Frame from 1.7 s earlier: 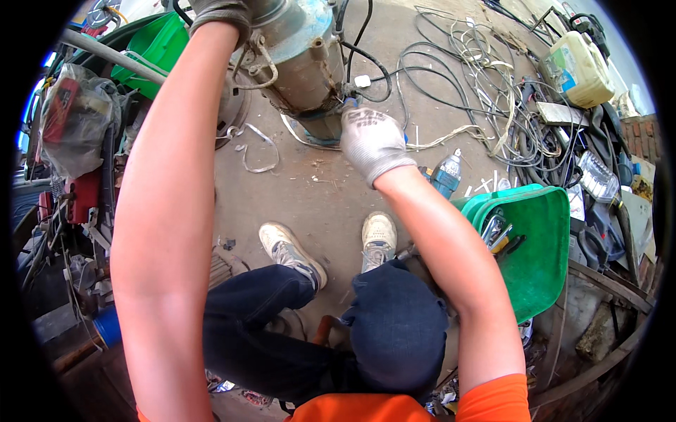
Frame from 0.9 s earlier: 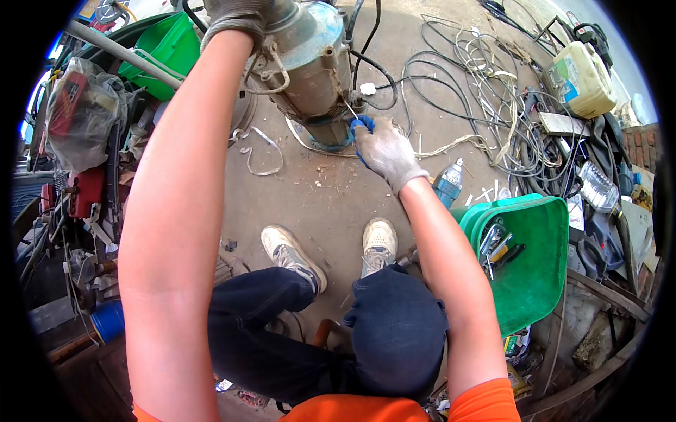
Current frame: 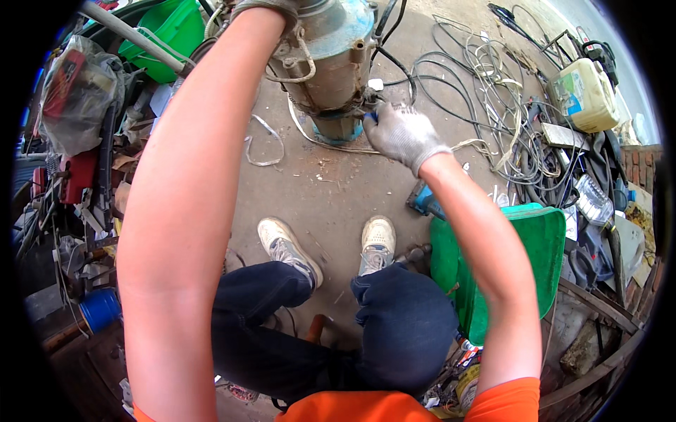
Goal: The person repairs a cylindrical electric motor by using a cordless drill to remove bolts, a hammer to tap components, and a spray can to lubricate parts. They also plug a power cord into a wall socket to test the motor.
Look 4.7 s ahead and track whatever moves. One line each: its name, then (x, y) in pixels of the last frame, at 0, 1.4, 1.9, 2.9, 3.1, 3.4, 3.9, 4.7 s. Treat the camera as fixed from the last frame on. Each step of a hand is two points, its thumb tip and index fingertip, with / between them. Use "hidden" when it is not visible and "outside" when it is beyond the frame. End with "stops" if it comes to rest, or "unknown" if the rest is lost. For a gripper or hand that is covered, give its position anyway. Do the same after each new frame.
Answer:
wooden-handled hammer: hidden (331, 195) hidden hidden hidden hidden hidden (373, 193)
right hand: (368, 113)/(383, 119) (342, 111)/(331, 122) (361, 115)/(359, 123) (370, 102)/(375, 107) (366, 109)/(369, 113) (360, 108)/(363, 112) (358, 116)/(360, 118) (351, 113)/(342, 123)

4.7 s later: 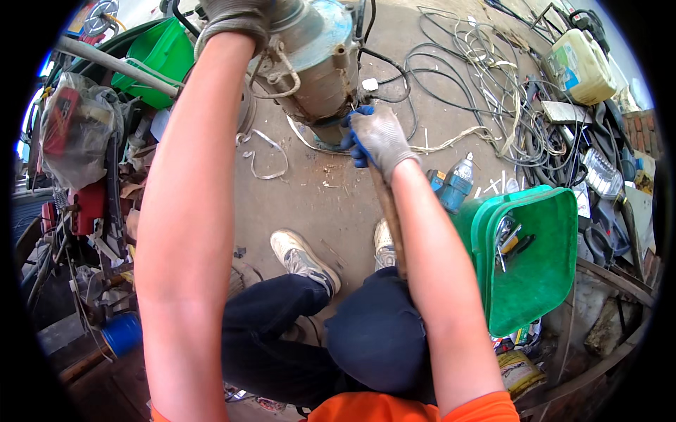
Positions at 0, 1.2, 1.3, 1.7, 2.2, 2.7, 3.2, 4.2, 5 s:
wooden-handled hammer: (384, 195) hidden hidden (403, 198) (374, 196) (346, 194) (333, 194) (357, 195) (416, 209)
right hand: (354, 118)/(347, 129) (371, 117)/(373, 116) (369, 116)/(373, 117) (364, 117)/(364, 119) (366, 109)/(372, 110) (352, 107)/(347, 114) (347, 106)/(336, 114) (351, 114)/(346, 123) (358, 113)/(362, 118)

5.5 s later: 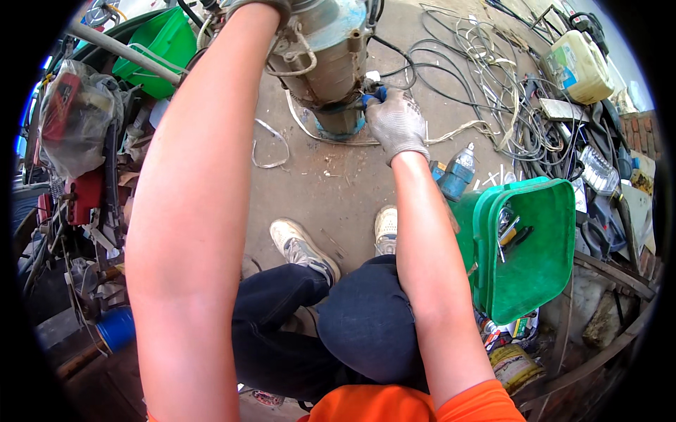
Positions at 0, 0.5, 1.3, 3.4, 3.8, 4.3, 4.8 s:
cylindrical electric pump motor: (324, 59) (324, 57) (323, 56) (308, 68) (311, 64) (329, 60) (324, 56)
wooden-handled hammer: (446, 206) (447, 188) (449, 159) (428, 265) stops
lubricant spray can: hidden hidden hidden (485, 328) (509, 326) (536, 252) (385, 164)
right hand: (373, 97)/(382, 98) (396, 98)/(400, 99) (369, 98)/(369, 99) (478, 317)/(485, 315) (510, 329)/(527, 332) (534, 255)/(593, 216) (363, 165)/(385, 109)

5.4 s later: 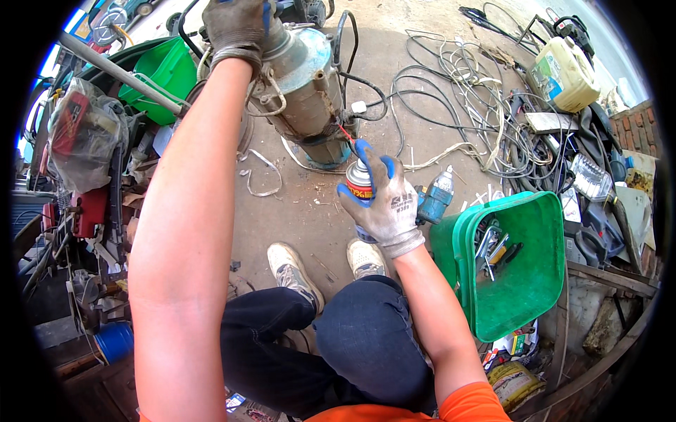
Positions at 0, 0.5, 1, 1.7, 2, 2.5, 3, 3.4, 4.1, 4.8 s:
cylindrical electric pump motor: (302, 93) (302, 93) (304, 96) (288, 96) (302, 98) (311, 93) (303, 102) (302, 111) (310, 112) (304, 117)
lubricant spray can: (362, 192) (362, 193) (480, 251) (495, 341) (480, 343) hidden hidden hidden hidden (464, 335)
right hand: (344, 192)/(366, 140) (344, 196)/(366, 143) (465, 255)/(521, 197) (488, 339)/(505, 339) (471, 335)/(494, 334) (531, 345)/(540, 339) (486, 319)/(493, 307) (489, 319)/(494, 308) stops

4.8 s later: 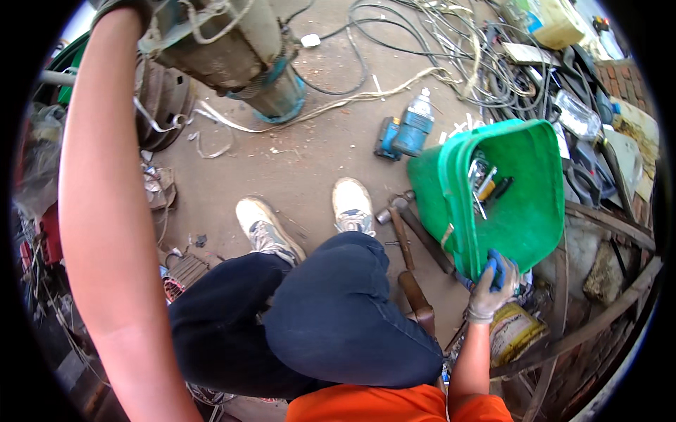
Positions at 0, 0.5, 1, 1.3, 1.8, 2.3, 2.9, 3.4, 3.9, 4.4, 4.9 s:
wooden-handled hammer: (401, 237) (401, 237) (390, 225) (365, 198) (346, 176) (307, 189) (264, 190) (259, 193) (304, 183) (299, 184) (346, 168)
right hand: (492, 264)/(495, 255) (408, 253)/(408, 228) (379, 186)/(387, 149) (322, 129)/(319, 91) (293, 101)/(303, 101) (284, 98)/(283, 101) (271, 91)/(261, 92) (278, 86)/(265, 86) (282, 97)/(273, 103) (268, 91)/(257, 97) (303, 79)/(311, 86)

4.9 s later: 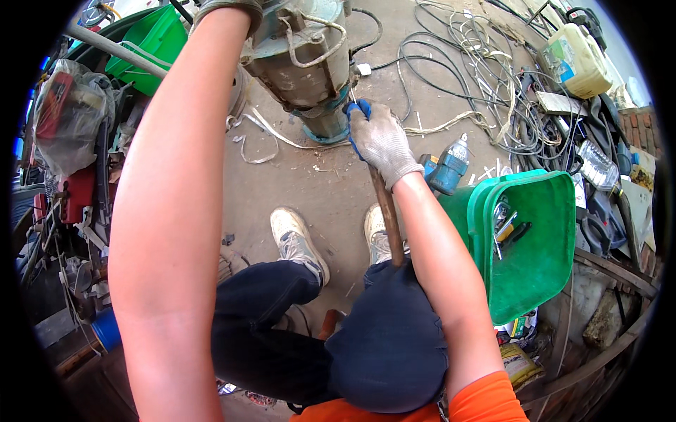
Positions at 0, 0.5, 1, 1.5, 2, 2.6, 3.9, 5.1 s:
wooden-handled hammer: (383, 195) (418, 199) (453, 204) (453, 208) (454, 212) hidden hidden (437, 163)
right hand: (357, 109)/(361, 116) (348, 109)/(357, 120) (355, 115)/(357, 120) (348, 116)/(345, 107) (347, 119)/(346, 110) (380, 98)/(380, 89) (340, 118)/(339, 119) (355, 117)/(354, 114)

